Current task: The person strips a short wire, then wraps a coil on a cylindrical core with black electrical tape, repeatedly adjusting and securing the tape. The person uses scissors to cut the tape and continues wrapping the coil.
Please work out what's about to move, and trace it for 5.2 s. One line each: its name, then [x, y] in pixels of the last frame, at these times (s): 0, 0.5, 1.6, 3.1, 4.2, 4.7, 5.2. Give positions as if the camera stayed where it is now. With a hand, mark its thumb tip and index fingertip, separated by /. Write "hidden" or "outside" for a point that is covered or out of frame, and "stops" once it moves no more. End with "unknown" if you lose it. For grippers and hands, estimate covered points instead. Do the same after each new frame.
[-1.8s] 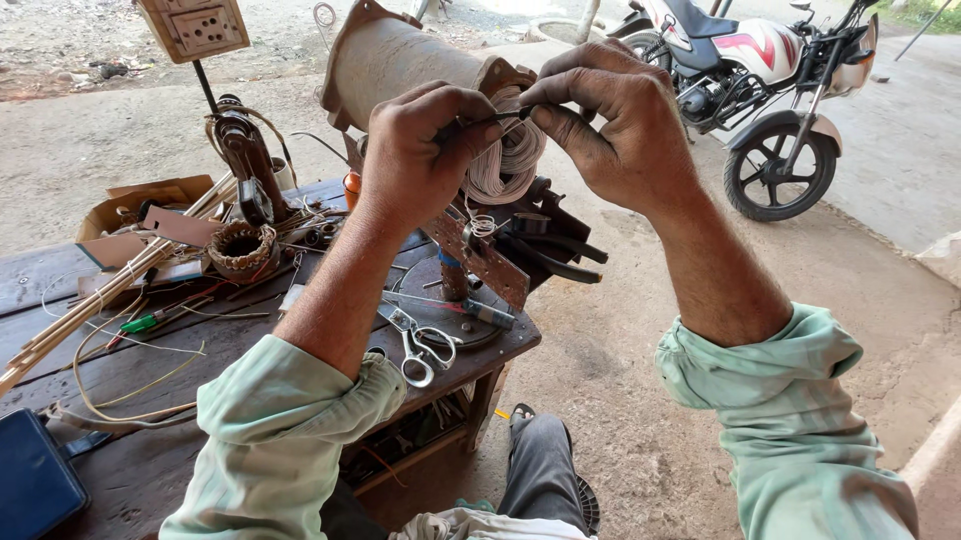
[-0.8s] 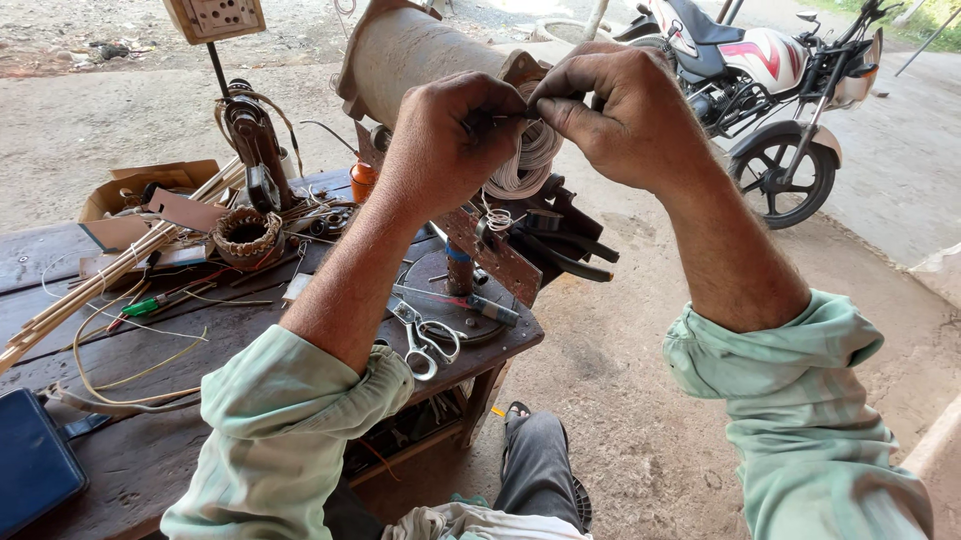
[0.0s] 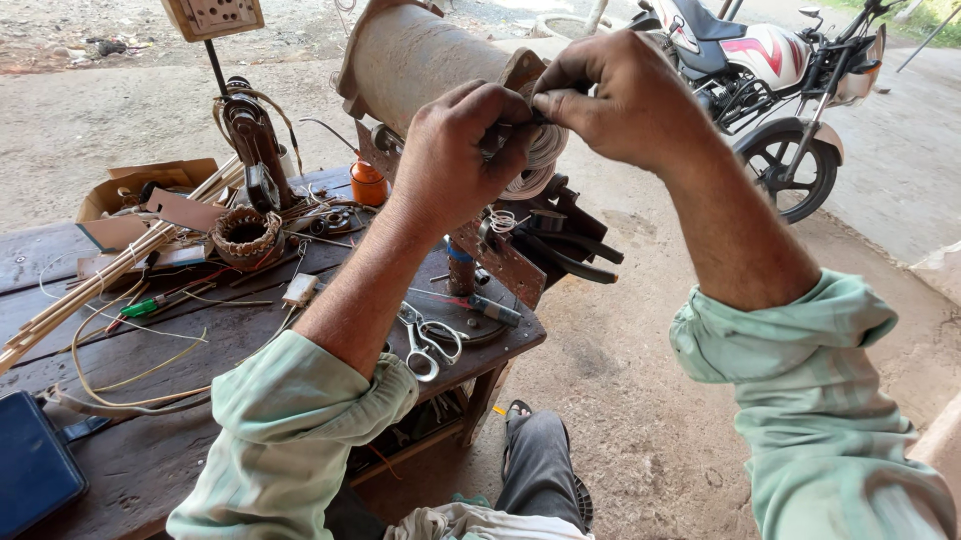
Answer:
left hand: [532, 131]/[522, 114] [510, 108]/[517, 97] [506, 123]/[507, 111] [278, 307]/[275, 303] [375, 368]/[363, 352] stops
right hand: [542, 102]/[543, 95] [554, 123]/[528, 75] [520, 111]/[531, 100] [593, 360]/[597, 347] [588, 366]/[600, 354] [550, 257]/[556, 220] [545, 235]/[540, 208]

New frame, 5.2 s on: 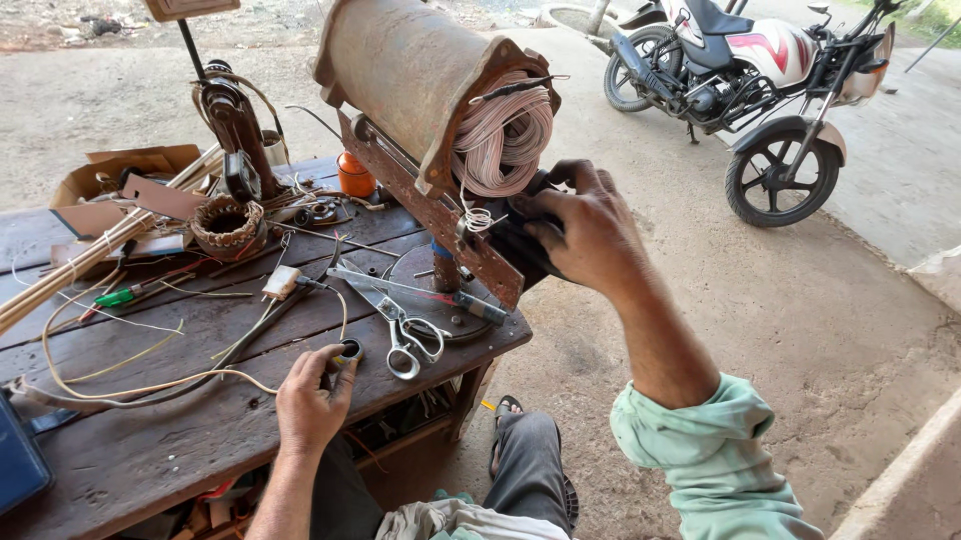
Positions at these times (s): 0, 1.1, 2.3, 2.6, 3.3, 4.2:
black electrical tape roll: hidden [475, 325] [517, 266] [529, 208] [534, 121] [561, 127]
left hand: [351, 365]/[340, 347] [454, 349]/[451, 303] [493, 265]/[490, 236] [506, 172]/[509, 169] [514, 92]/[528, 76] [520, 114]/[507, 109]
right hand: [528, 233]/[523, 204] [473, 358]/[480, 332] [508, 304]/[522, 273] [535, 244]/[537, 221] [535, 162]/[532, 147] [570, 185]/[568, 130]

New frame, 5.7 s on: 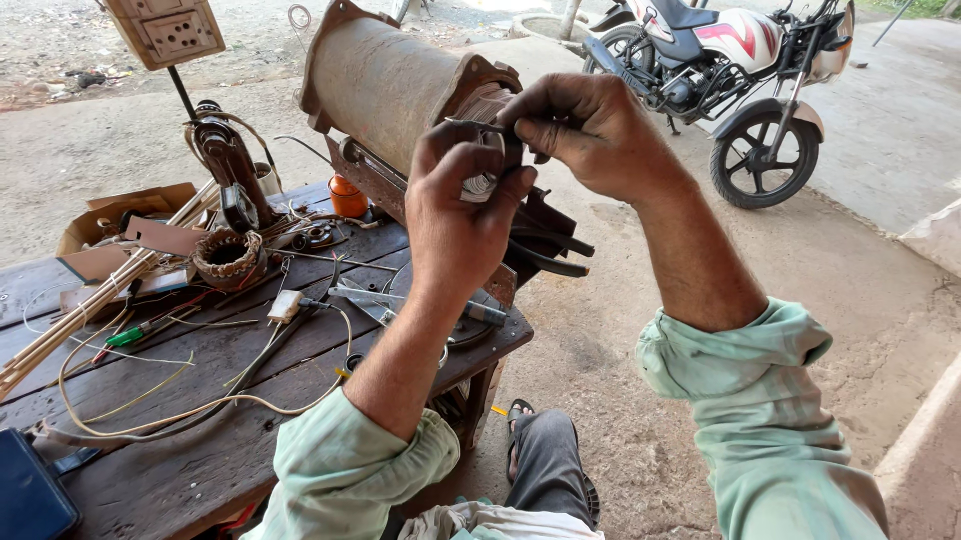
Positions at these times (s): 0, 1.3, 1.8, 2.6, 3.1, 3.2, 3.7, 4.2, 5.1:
black electrical tape roll: [499, 153] [496, 88] [488, 134] [511, 164] [514, 99] [521, 76] [519, 60] [522, 64] [507, 154]
short black lead wire: [483, 125] [474, 117] [474, 143] [482, 133] [480, 106] [482, 103] [490, 90] [494, 89] [492, 128]
left hand: [527, 170]/[505, 161] [482, 149]/[477, 111] [507, 171]/[492, 157] [506, 150]/[518, 170] [483, 115]/[493, 134] [482, 116]/[494, 114] [516, 165]/[472, 81] [516, 164]/[488, 83] [507, 168]/[505, 170]
right hand: [517, 129]/[506, 122] [501, 112]/[516, 122] [504, 147]/[521, 137] [521, 130]/[512, 132] [511, 128]/[523, 117] [509, 116]/[525, 110] [522, 80]/[520, 116] [529, 85]/[517, 101] [518, 132]/[529, 118]

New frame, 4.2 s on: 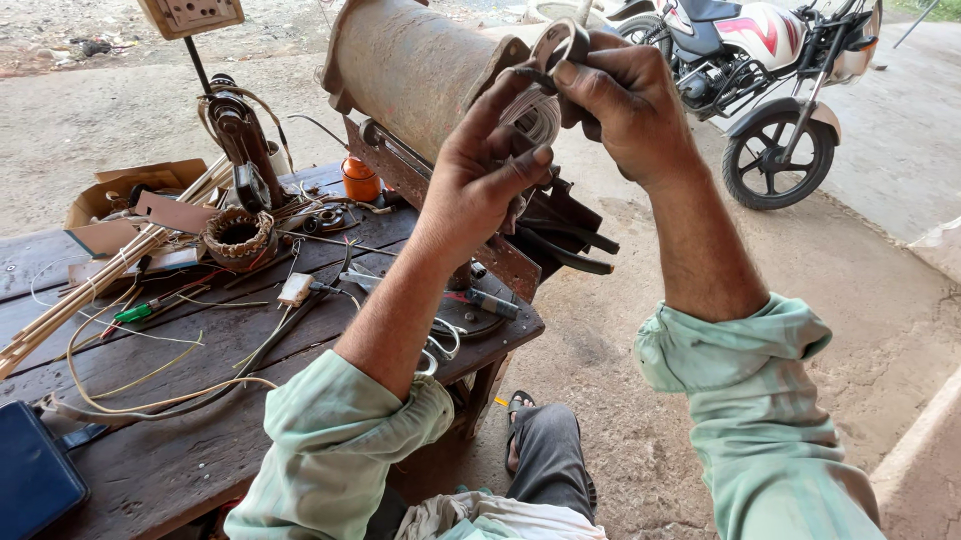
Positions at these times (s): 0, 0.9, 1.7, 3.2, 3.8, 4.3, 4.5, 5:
black electrical tape roll: [560, 50] [541, 144] [539, 166] [524, 82] [536, 105] [557, 60] [515, 58] [521, 73]
short black lead wire: [533, 75] [527, 115] [524, 138] [529, 99] [531, 81] [540, 90] [544, 94] [534, 80]
left hand: [547, 154]/[522, 68] [540, 158]/[537, 160] [528, 158]/[540, 170] [544, 112]/[546, 43] [556, 132]/[524, 76] [559, 86]/[551, 73] [543, 94]/[521, 91] [525, 61]/[540, 34]
right hand: [567, 72]/[551, 88] [553, 121]/[564, 107] [547, 139]/[540, 135] [544, 101]/[545, 77] [554, 75]/[555, 73] [566, 87]/[563, 85] [562, 103]/[560, 99] [541, 107]/[541, 86]

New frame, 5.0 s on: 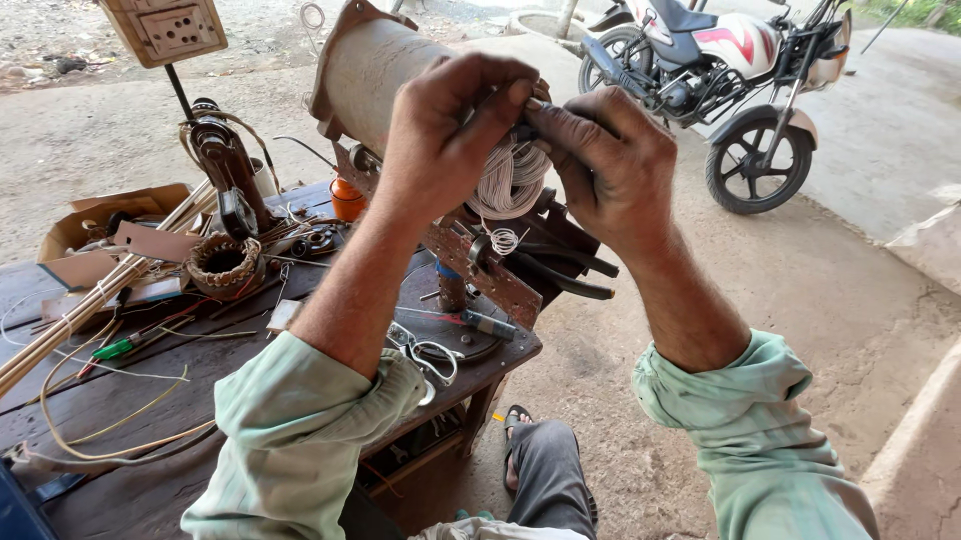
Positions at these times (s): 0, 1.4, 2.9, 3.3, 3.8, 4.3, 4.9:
black electrical tape roll: [518, 102] [510, 100] [553, 137] [561, 115] [522, 104] [531, 111] [535, 97]
short black lead wire: [530, 108] [537, 137] hidden hidden [538, 151] [546, 126] hidden
left hand: [522, 90]/[536, 63] [535, 147]/[514, 136] [539, 143]/[522, 99] [542, 125]/[554, 114] [530, 146]/[506, 110] [533, 92]/[532, 73] [546, 144]/[545, 57]
right hand: [538, 134]/[538, 114] [549, 143]/[547, 134] [568, 110]/[566, 102] [566, 125]/[555, 117] [534, 162]/[549, 144] [541, 130]/[562, 120] [553, 89]/[563, 97]

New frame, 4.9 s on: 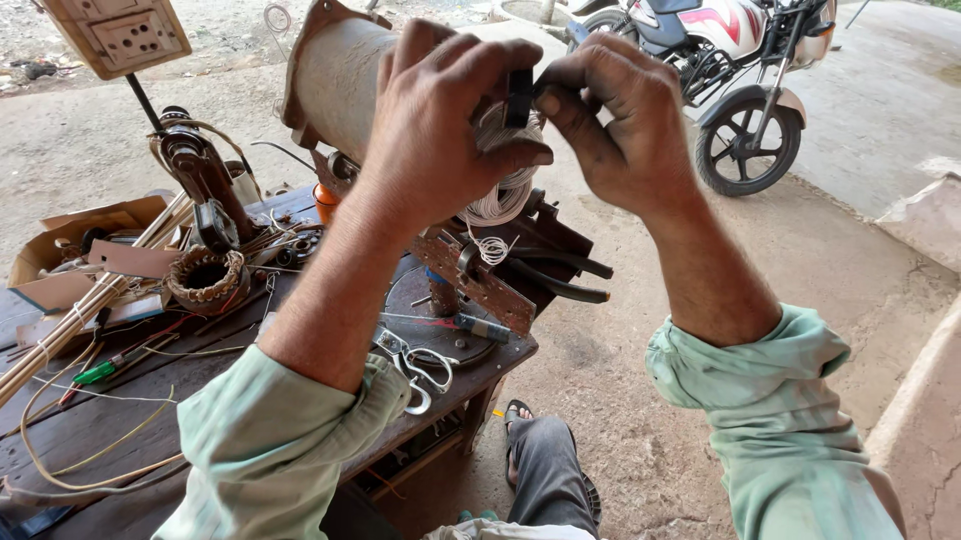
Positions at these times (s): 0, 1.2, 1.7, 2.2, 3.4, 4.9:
black electrical tape roll: [518, 98] [514, 160] [545, 109] [491, 92] [513, 92] [503, 97]
short black lead wire: hidden [512, 117] [519, 129] [525, 141] hidden [532, 131]
left hand: [532, 145]/[527, 55] [540, 218]/[491, 135] [519, 125]/[528, 122] [516, 135]/[496, 121] [528, 121]/[467, 22] [518, 138]/[497, 121]
right hand: [537, 89]/[548, 96] [535, 135]/[534, 123] [549, 122]/[540, 110] [520, 148]/[535, 135] [512, 150]/[527, 128] [538, 140]/[541, 129]

